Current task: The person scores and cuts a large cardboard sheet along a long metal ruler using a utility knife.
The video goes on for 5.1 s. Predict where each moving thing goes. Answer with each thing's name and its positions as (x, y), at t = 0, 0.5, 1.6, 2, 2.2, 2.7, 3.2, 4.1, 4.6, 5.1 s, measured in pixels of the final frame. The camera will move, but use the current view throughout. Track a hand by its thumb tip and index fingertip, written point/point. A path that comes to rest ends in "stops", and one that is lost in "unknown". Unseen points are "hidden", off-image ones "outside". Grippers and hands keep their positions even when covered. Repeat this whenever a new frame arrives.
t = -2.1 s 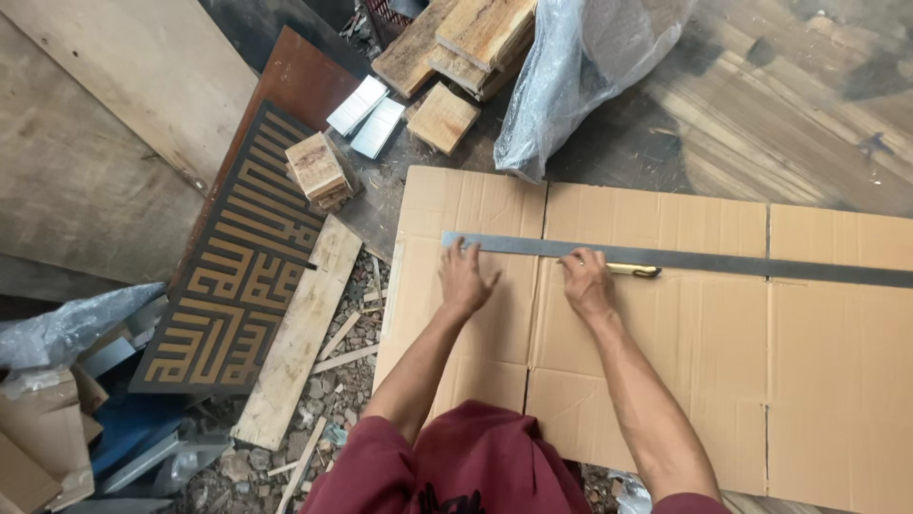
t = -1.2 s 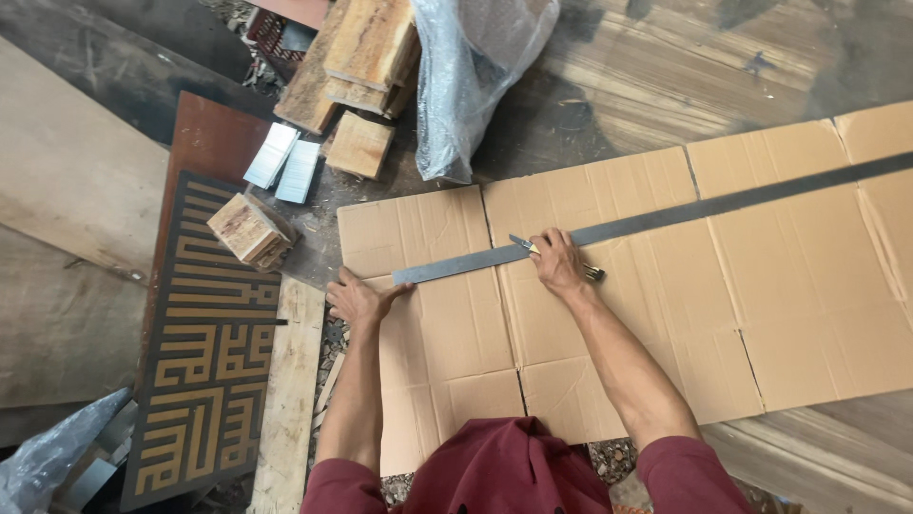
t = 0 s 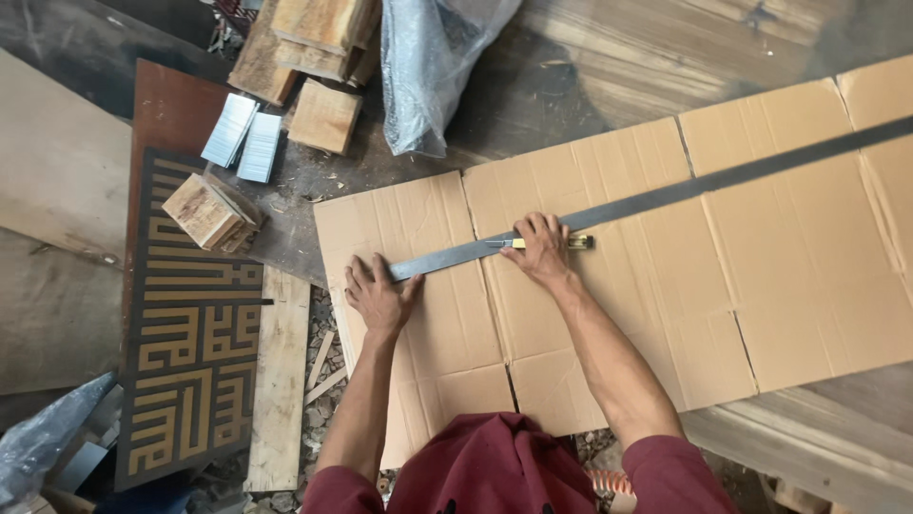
long metal ruler: (656, 197) (639, 210) (639, 211) (642, 209) (639, 208) (657, 208) (702, 286) (546, 293) (536, 249) (567, 312)
yellow and black utility knife: (545, 243) (542, 252) (538, 250) (537, 247) (536, 246) (510, 242) (534, 242) (568, 318) hidden hidden
left hand: (422, 278)/(376, 256) (419, 281)/(385, 265) (417, 280)/(380, 262) (417, 279)/(381, 261) (417, 280)/(380, 261) (418, 280)/(384, 260) (463, 249)/(425, 224) (548, 281)/(525, 221) (535, 275)/(530, 210) (558, 236)/(566, 184)
right hand: (500, 251)/(517, 232) (495, 258)/(511, 236) (491, 257)/(509, 235) (493, 256)/(509, 234) (493, 256)/(509, 235) (490, 251)/(512, 240) (512, 247)/(538, 253) (556, 301)/(556, 306) (544, 264)/(553, 264) (559, 231)/(574, 220)

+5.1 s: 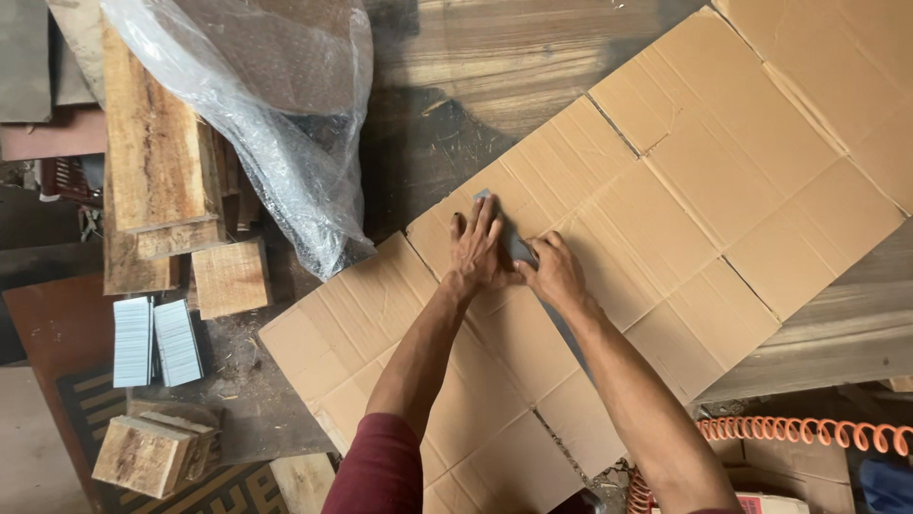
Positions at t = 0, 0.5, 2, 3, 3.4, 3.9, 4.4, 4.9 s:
long metal ruler: (571, 343) (608, 333) (602, 287) (582, 271) (585, 278) (598, 296) stops
yellow and black utility knife: hidden hidden (587, 217) (568, 206) (563, 199) (591, 222) stops
left hand: (521, 273)/(500, 217) (533, 247)/(514, 190) (559, 250)/(511, 187) (556, 239)/(508, 188) stops
right hand: (519, 264)/(526, 245) (527, 241)/(526, 214) (547, 193)/(544, 185) (536, 181)/(527, 173) (539, 188)/(548, 171) (571, 205)/(569, 202) (562, 213)/(559, 213) (561, 213)/(559, 212)

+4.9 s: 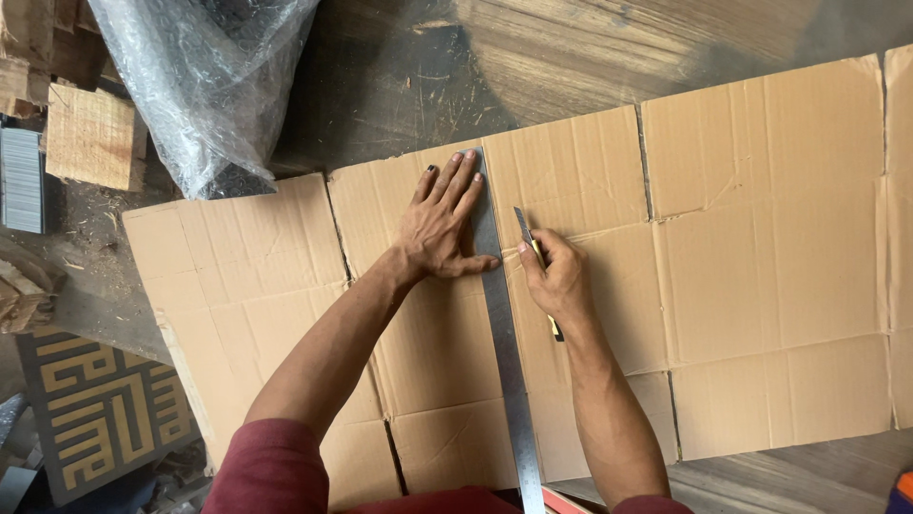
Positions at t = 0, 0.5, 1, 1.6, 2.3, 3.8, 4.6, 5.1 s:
long metal ruler: (506, 357) (505, 354) (506, 353) (506, 351) (506, 353) (503, 338) (499, 325) (497, 327)
yellow and black utility knife: (542, 271) (541, 271) (540, 269) (540, 269) (541, 269) (589, 126) (558, 116) (557, 119)
right hand: (522, 244)/(522, 241) (521, 246)/(520, 240) (523, 247)/(520, 240) (524, 245)/(520, 239) (523, 245)/(519, 240) (517, 143)/(507, 139) (491, 145)/(498, 145) (490, 145)/(498, 146)

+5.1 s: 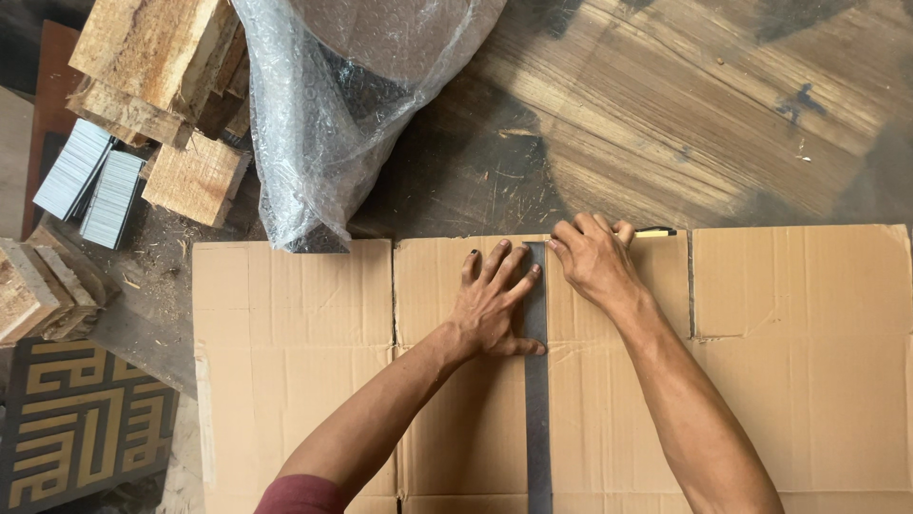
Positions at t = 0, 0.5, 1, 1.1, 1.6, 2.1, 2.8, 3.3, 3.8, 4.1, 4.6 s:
long metal ruler: (536, 421) (537, 423) (537, 424) (537, 424) (537, 428) (538, 448) (526, 478) (500, 430) outside (538, 429) (512, 283)
yellow and black utility knife: (619, 234) (619, 230) (634, 234) (634, 233) (636, 239) (569, 312) (533, 310) (486, 328) (410, 350) (349, 329) (339, 283)
left hand: (541, 354)/(536, 271) (540, 355)/(535, 270) (541, 353)/(536, 270) (540, 352)/(536, 270) (540, 354)/(536, 270) (537, 360)/(532, 272) (514, 384)/(514, 277) (493, 389)/(467, 286) (390, 380)/(346, 300) (352, 361)/(277, 311) (307, 310)/(262, 278)
right hand: (553, 245)/(559, 246) (553, 243)/(557, 244) (575, 245)/(577, 244) (574, 244)/(578, 244) (577, 246)/(580, 245) (548, 311)/(554, 304) (521, 295)/(519, 303) (475, 319)/(482, 333) (358, 327)/(385, 330) (295, 326)/(322, 327) (296, 285)/(309, 273)

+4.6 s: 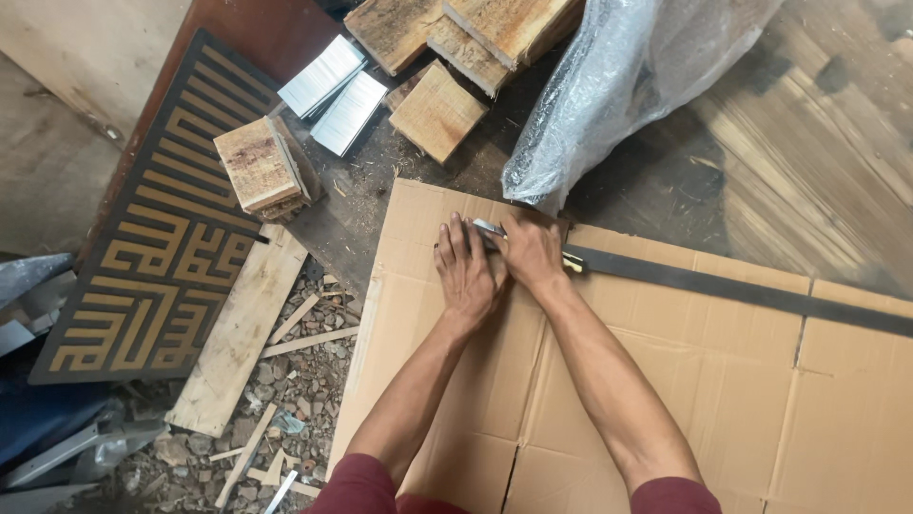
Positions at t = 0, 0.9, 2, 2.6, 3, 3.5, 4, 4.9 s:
long metal ruler: (720, 287) (686, 276) (648, 306) (616, 286) (620, 285) (618, 285) (619, 285) (608, 284)
yellow and black utility knife: (534, 247) (539, 260) (531, 300) stops
left hand: (495, 263)/(469, 224) (492, 258)/(467, 228) (504, 354)/(468, 285) (500, 348)/(468, 273) stops
right hand: (494, 238)/(506, 231) (492, 251)/(490, 228) (481, 281)/(481, 265) (477, 269)/(482, 254) stops

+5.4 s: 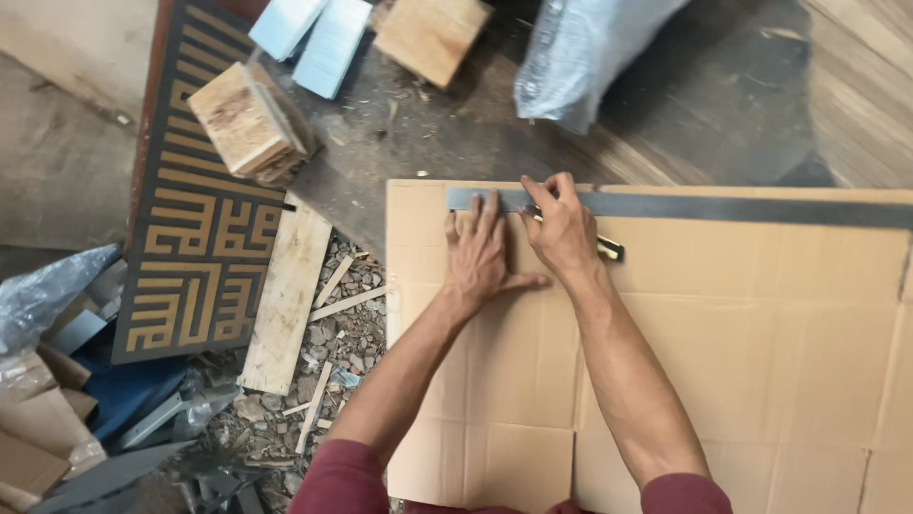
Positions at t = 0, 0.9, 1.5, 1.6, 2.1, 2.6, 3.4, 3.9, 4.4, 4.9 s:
long metal ruler: (713, 208) (863, 214) (861, 211) (862, 209) (865, 207) (862, 205) (870, 204) (858, 209) (731, 209) (662, 200)
yellow and black utility knife: (579, 236) (825, 253) (833, 242) (835, 240) (834, 242) (834, 242) (829, 243) (824, 242) (569, 220) (556, 218)
left hand: (549, 285)/(502, 213) (717, 220)/(725, 195) (723, 219)/(725, 200) (724, 218)/(726, 199) (724, 220)/(723, 201) (723, 214)/(716, 201) (731, 219)/(731, 202) (586, 215)/(535, 196) (523, 235)/(497, 205) (515, 239)/(494, 205)
right hand: (520, 212)/(523, 183) (773, 228)/(770, 208) (770, 227)/(768, 208) (770, 224)/(769, 207) (771, 224)/(768, 208) (770, 218)/(769, 202) (766, 217)/(768, 203) (755, 223)/(761, 210) (516, 221)/(507, 193) (512, 213)/(499, 201)

